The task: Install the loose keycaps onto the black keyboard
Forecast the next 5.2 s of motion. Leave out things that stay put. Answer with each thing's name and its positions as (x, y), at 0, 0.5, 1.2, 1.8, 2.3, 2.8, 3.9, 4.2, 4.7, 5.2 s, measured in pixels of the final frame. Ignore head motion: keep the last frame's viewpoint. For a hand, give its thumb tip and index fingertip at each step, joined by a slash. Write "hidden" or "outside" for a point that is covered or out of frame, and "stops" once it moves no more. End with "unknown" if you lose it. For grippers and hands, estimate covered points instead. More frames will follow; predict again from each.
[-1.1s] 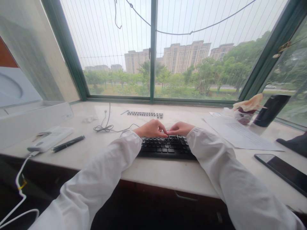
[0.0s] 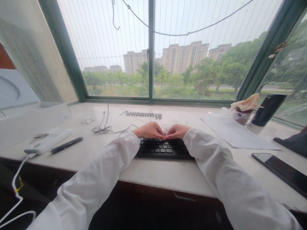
white wipe sheet: (167, 125) (167, 125) (167, 125) (167, 125) (167, 125) (167, 125) (164, 122) (165, 123) (168, 125) (175, 126)
small crumpled white tissue: (87, 120) (87, 120) (87, 120) (87, 120) (87, 120) (87, 120) (90, 120) (88, 107) (150, 112) (163, 126)
left hand: (166, 140)/(164, 139) (166, 140)/(164, 139) (165, 140)/(165, 139) (165, 140)/(165, 140) (164, 133)/(165, 133) (166, 125)/(161, 130) (98, 119)/(89, 118) (92, 107)/(85, 108) (149, 112)/(147, 112) (166, 126)/(159, 126)
right hand: (165, 139)/(167, 139) (165, 140)/(167, 139) (166, 142)/(169, 139) (165, 143)/(169, 139) (190, 116)/(192, 122) (179, 126)/(182, 126) (177, 124)/(175, 124) (176, 124)/(174, 124) stops

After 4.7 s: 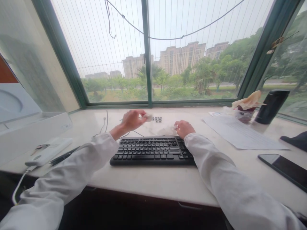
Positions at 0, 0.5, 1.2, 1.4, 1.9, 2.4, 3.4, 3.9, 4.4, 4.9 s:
white wipe sheet: (166, 131) (171, 132) (170, 130) (168, 131) (169, 130) (180, 128) (166, 129) (167, 129) (167, 130) (177, 128)
small crumpled white tissue: (148, 118) (162, 131) (155, 130) (151, 127) (111, 112) (102, 118) (87, 130) stops
black keycap: (160, 121) (160, 121) (160, 121) (160, 121) (160, 121) (160, 121) (160, 121) (162, 121) (163, 121) (161, 129)
left hand: (147, 117)/(146, 117) (166, 130)/(159, 131) (161, 126)/(154, 129) (156, 123)/(151, 125) (114, 108)/(108, 112) (98, 125)/(90, 127) (156, 121)/(154, 120) (158, 122)/(157, 121) (164, 124)/(164, 122) (161, 132)/(162, 130)
right hand: (176, 128)/(174, 128) (176, 129)/(173, 129) (176, 131)/(173, 130) (177, 131)/(174, 130) (180, 129)/(178, 127) (185, 130)/(190, 126) (174, 126)/(178, 125) (175, 125)/(177, 125) (172, 125)/(174, 127) (185, 129)/(190, 126)

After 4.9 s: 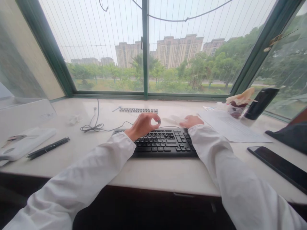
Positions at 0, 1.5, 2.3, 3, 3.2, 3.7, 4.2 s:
white wipe sheet: (174, 120) (161, 116) (158, 119) (165, 121) (167, 118) stops
black keycap: (159, 121) (159, 119) (159, 119) (159, 121) (160, 121) (161, 123) (163, 127)
left hand: (158, 123)/(159, 122) (159, 121)/(159, 119) (159, 121)/(160, 118) (159, 123)/(161, 122) (160, 123)/(161, 123) (160, 125)/(162, 125) (165, 131)/(166, 129)
right hand: (181, 122)/(186, 119) (161, 118)/(165, 116) (160, 118)/(161, 116) (163, 119)/(165, 122) (161, 121)/(164, 126) (160, 123)/(163, 127) (164, 128)/(167, 131)

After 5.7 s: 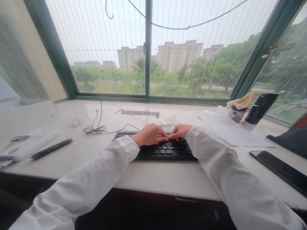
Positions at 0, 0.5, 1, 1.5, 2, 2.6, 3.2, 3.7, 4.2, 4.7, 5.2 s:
left hand: (168, 140)/(167, 139) (169, 140)/(166, 139) (168, 140)/(167, 139) (167, 140)/(165, 142) (167, 140)/(161, 143) (167, 140)/(163, 143) (153, 125)/(149, 130) (150, 121)/(144, 126) (157, 116)/(156, 115) (158, 116)/(157, 115) (163, 119)/(162, 116)
right hand: (166, 139)/(175, 142) (166, 139)/(173, 141) (168, 141)/(170, 140) (168, 142)/(170, 140) (167, 141)/(171, 140) (168, 143)/(172, 141) (182, 123)/(178, 119) (175, 122)/(173, 117) (177, 123)/(179, 121) (176, 124)/(174, 123) (175, 125)/(173, 128)

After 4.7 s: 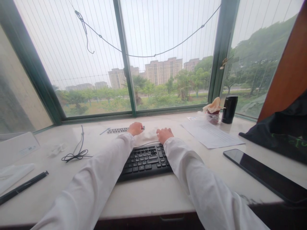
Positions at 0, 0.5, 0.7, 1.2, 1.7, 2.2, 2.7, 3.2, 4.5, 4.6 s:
white wipe sheet: (150, 135) (151, 134) (152, 135) (137, 138) (137, 142) (136, 147) (138, 149) (140, 142) (139, 146) (138, 146)
black keycap: (142, 130) (142, 130) (142, 136) (139, 138) (138, 137) (140, 138) (141, 138) (140, 136) stops
left hand: (143, 131)/(142, 129) (142, 134)/(142, 131) (141, 139)/(141, 136) (140, 140)/(139, 138) (140, 141)/(140, 138) (141, 141)/(141, 138) (141, 141)/(142, 139) (139, 138)/(140, 135) stops
right hand: (159, 136)/(158, 134) (159, 136)/(158, 139) (158, 129)/(157, 131) (140, 135)/(141, 132) (138, 138)/(143, 136) (139, 138)/(142, 135) (140, 140)/(142, 136) (143, 130)/(142, 132) (140, 134)/(140, 135) (140, 134)/(138, 133)

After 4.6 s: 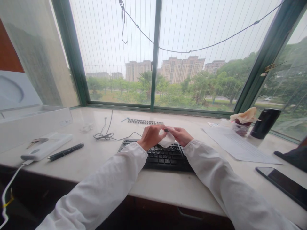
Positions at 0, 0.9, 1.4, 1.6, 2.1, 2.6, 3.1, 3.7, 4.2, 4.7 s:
white wipe sheet: (166, 139) (170, 137) (169, 136) (167, 138) (167, 139) (169, 135) (172, 137) (184, 137) hidden hidden
black keycap: (166, 130) (168, 130) (168, 129) (167, 130) (165, 131) (168, 127) (170, 126) (169, 127) (169, 130) (175, 144)
left hand: (168, 132)/(168, 129) (168, 131)/(168, 128) (169, 131)/(169, 128) (168, 131)/(166, 130) (167, 131)/(166, 130) (168, 127)/(166, 130) (170, 127)/(170, 132) (168, 128)/(167, 132) (168, 130)/(168, 133) (174, 144)/(175, 144)
right hand: (168, 129)/(164, 128) (169, 126)/(166, 127) (172, 121)/(166, 126) (168, 127)/(164, 126) (167, 130)/(164, 127) (170, 125)/(166, 122) (171, 124)/(166, 125) (181, 123)/(186, 118) (170, 131)/(170, 129) (178, 146)/(178, 145)

